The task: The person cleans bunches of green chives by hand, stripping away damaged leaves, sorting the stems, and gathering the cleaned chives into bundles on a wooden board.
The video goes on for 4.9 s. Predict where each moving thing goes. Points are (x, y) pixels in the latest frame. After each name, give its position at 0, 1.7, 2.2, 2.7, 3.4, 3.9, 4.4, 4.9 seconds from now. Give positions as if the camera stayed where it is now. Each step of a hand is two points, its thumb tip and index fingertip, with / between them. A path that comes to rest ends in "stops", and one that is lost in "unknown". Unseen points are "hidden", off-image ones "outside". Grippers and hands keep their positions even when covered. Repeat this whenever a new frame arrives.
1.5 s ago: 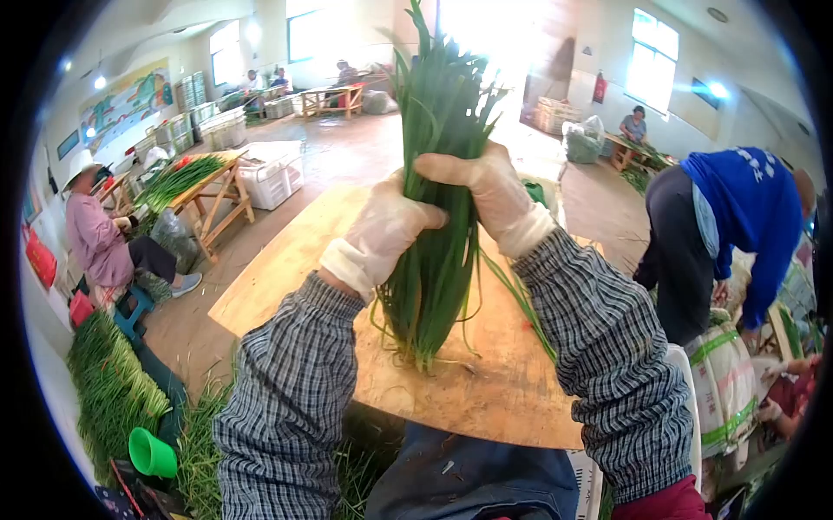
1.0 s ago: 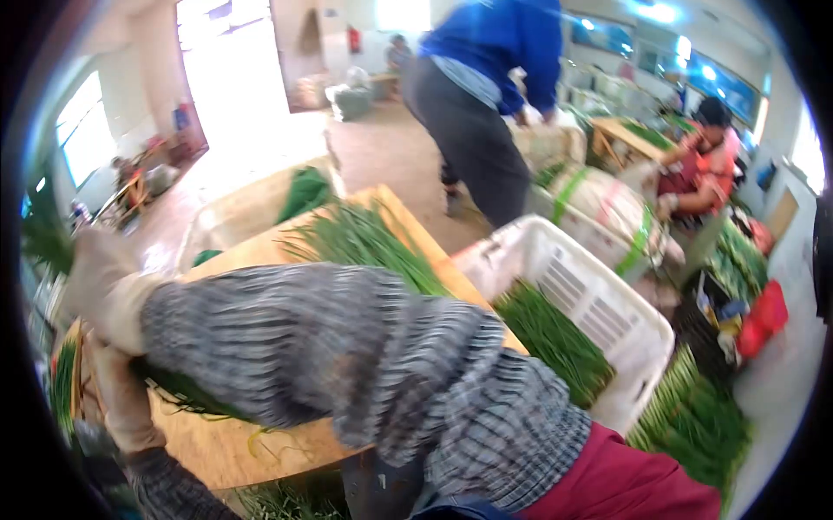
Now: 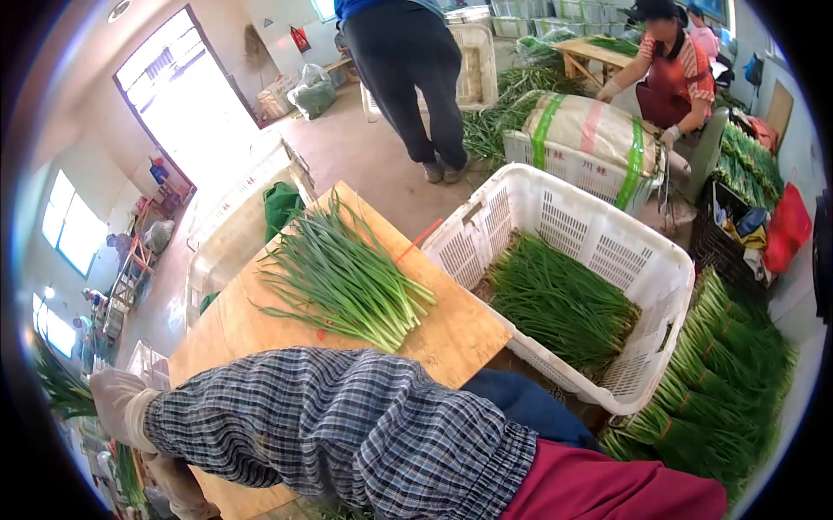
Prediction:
large bunch of green chives: (68, 390) (260, 351) (82, 373) (182, 463) (183, 419) (176, 423) (169, 427) (191, 408)
left hand: (161, 441)/(160, 419) (264, 420)/(231, 401) (216, 463)/(190, 440) outside (276, 501)/(262, 493) (257, 459)/(244, 448) (266, 444)/(269, 442) (257, 472)/(255, 463)
right hand: (127, 400)/(130, 400) (157, 354)/(162, 351) (124, 376)/(118, 375) (130, 430)/(131, 429) (109, 391)/(111, 389) (115, 359)/(117, 357) (110, 336)/(113, 332) (121, 337)/(123, 325)

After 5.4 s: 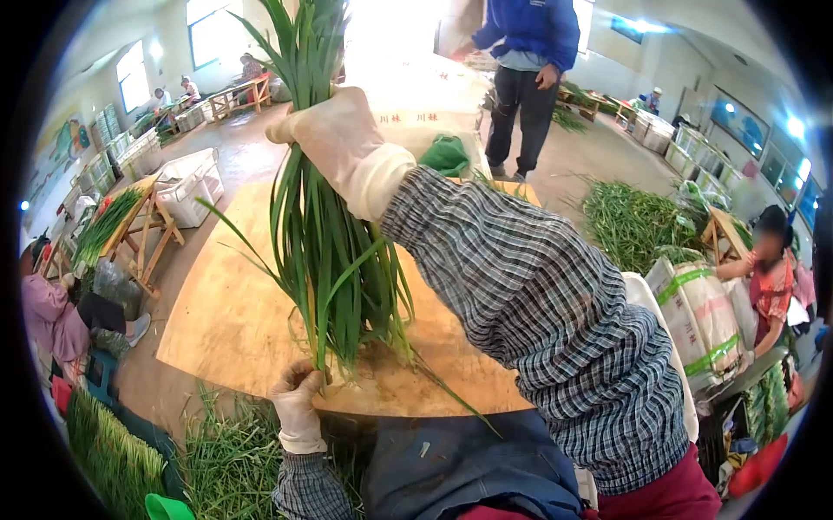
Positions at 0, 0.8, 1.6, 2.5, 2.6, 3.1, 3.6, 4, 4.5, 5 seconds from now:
large bunch of green chives: (325, 227) (326, 211) (333, 234) (351, 218) (348, 216) (336, 257) (357, 269) (370, 254) (372, 243) (311, 279)
left hand: (319, 374)/(317, 363) (300, 384)/(309, 372) (252, 352)/(263, 355) outside (243, 518)/(238, 512) (291, 476)/(287, 468) (362, 376)/(356, 352) (348, 338)/(340, 329) (346, 322)/(351, 319) (260, 500)/(259, 506)
right hand: (271, 130)/(288, 126) (281, 128)/(288, 124) (300, 125)/(305, 105) (342, 107)/(345, 115) (334, 80)/(335, 86) (302, 125)/(297, 101) (309, 134)/(306, 115) (321, 131)/(319, 115) (321, 125)/(319, 113) (327, 128)/(326, 120)

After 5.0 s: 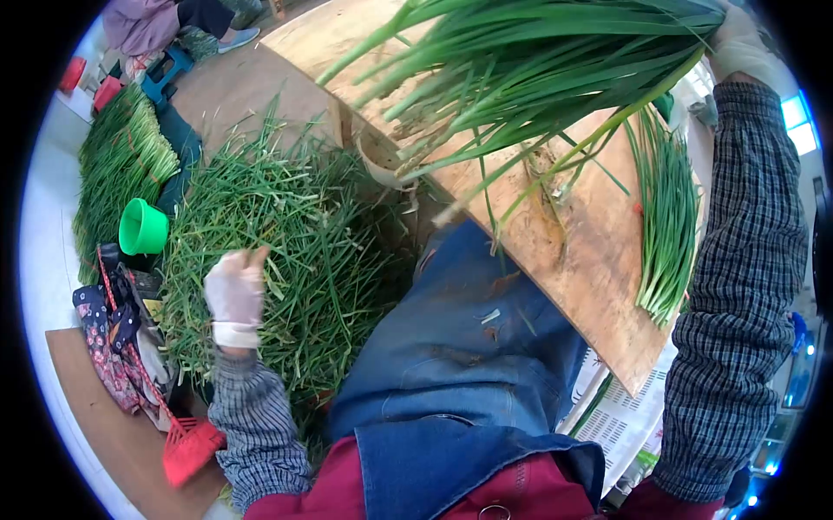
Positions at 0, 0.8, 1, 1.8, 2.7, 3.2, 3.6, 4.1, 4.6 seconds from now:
large bunch of green chives: (560, 65) (577, 83) (579, 79) (582, 93) (595, 101) (597, 98) (599, 104) stops
left hand: (259, 253)/(252, 259) (490, 166)/(484, 160) (505, 173)/(494, 162) (357, 249)/(350, 255) (558, 223)/(544, 214) (522, 236)/(513, 227) (443, 262)/(436, 265) (526, 251)/(518, 236) (351, 289)/(356, 276)
right hand: (718, 3)/outside (705, 6)/(710, 7) outside/(704, 4) outside/(699, 5) (691, 18)/(700, 27) (697, 20)/(705, 30) (697, 24)/(707, 36) (700, 28)/(709, 40) (701, 19)/(709, 32)

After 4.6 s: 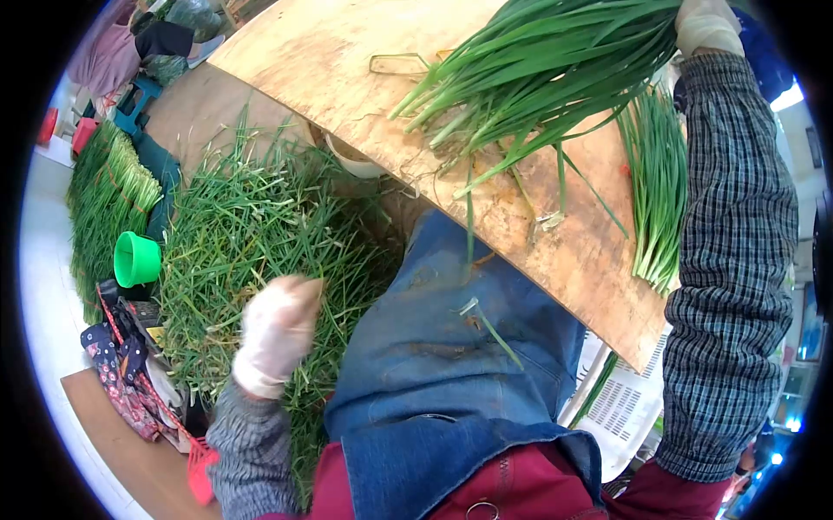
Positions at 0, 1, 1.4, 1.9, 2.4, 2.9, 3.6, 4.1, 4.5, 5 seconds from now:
large bunch of green chives: (560, 62) (618, 167) (490, 152) (504, 175) (518, 172) (516, 177) (511, 174) stops
left hand: (316, 297)/(319, 283) outside/(540, 45) (336, 260)/(355, 266) (201, 311)/(210, 315) (391, 210)/(384, 213) (234, 298)/(224, 296) (197, 315)/(191, 310) (369, 217)/(375, 209) (200, 317)/(195, 312) (360, 203)/(357, 199)

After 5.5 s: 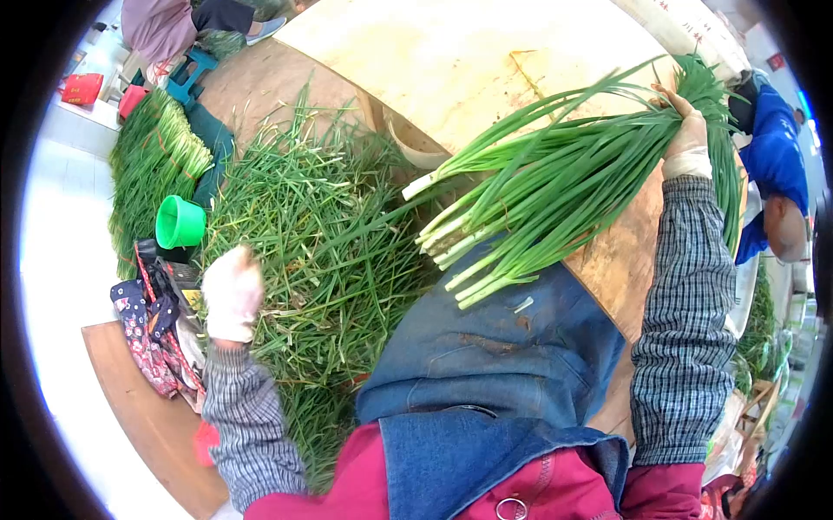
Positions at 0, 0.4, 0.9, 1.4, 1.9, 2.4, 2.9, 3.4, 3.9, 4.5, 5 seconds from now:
large bunch of green chives: (573, 175) (574, 171) (560, 172) (571, 163) (576, 159) (571, 156) (573, 162) (585, 154) (556, 153) (535, 162) (535, 162)
left hand: (252, 260)/(250, 265) (471, 219)/(467, 189) (272, 261)/(268, 266) (452, 183)/(435, 180) (445, 157)/(458, 160) (429, 173)/(440, 181) (355, 235)/(357, 222) (477, 197)/(473, 201) (141, 136)/(191, 168) (408, 191)/(408, 173) (521, 329)/(524, 301)
right hand: (668, 91)/(654, 85) (669, 87)/(655, 85) (661, 83)/(649, 81) (670, 91)/(660, 90) (671, 93)/(661, 92) (668, 89)/(655, 85) (674, 85)/(661, 72) (685, 71)/(665, 57) (660, 47)/(648, 48) (518, 295)/(527, 292) (520, 306)/(522, 296)

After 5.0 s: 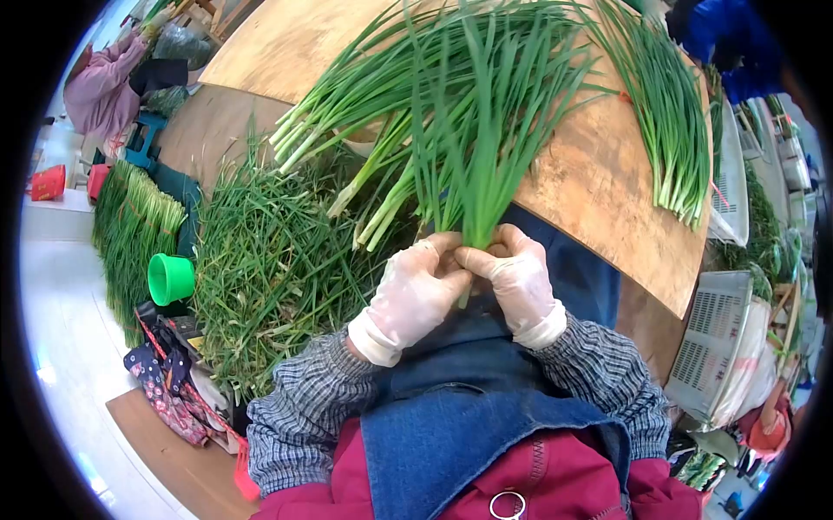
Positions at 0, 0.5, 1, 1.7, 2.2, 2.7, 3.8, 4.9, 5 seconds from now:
small handful of green chives: (488, 175) (538, 207) (523, 180) (555, 202) (539, 194) (517, 188) (499, 173) (541, 169) (538, 167)
left hand: (472, 274)/(470, 246) (478, 255)/(485, 249) (512, 251)/(502, 249) (302, 317)/(300, 325) (458, 287)/(461, 280) (439, 243)/(439, 239) (356, 277)/(382, 292) (468, 248)/(469, 249) (468, 245)/(469, 242)
right hand: (466, 252)/(469, 242) (566, 246)/(524, 243) (521, 225)/(509, 227) (572, 226)/(544, 229) (522, 237)/(508, 236) (469, 243)/(461, 250) (457, 218)/(439, 220) (479, 229)/(477, 230) (481, 228)/(477, 233)

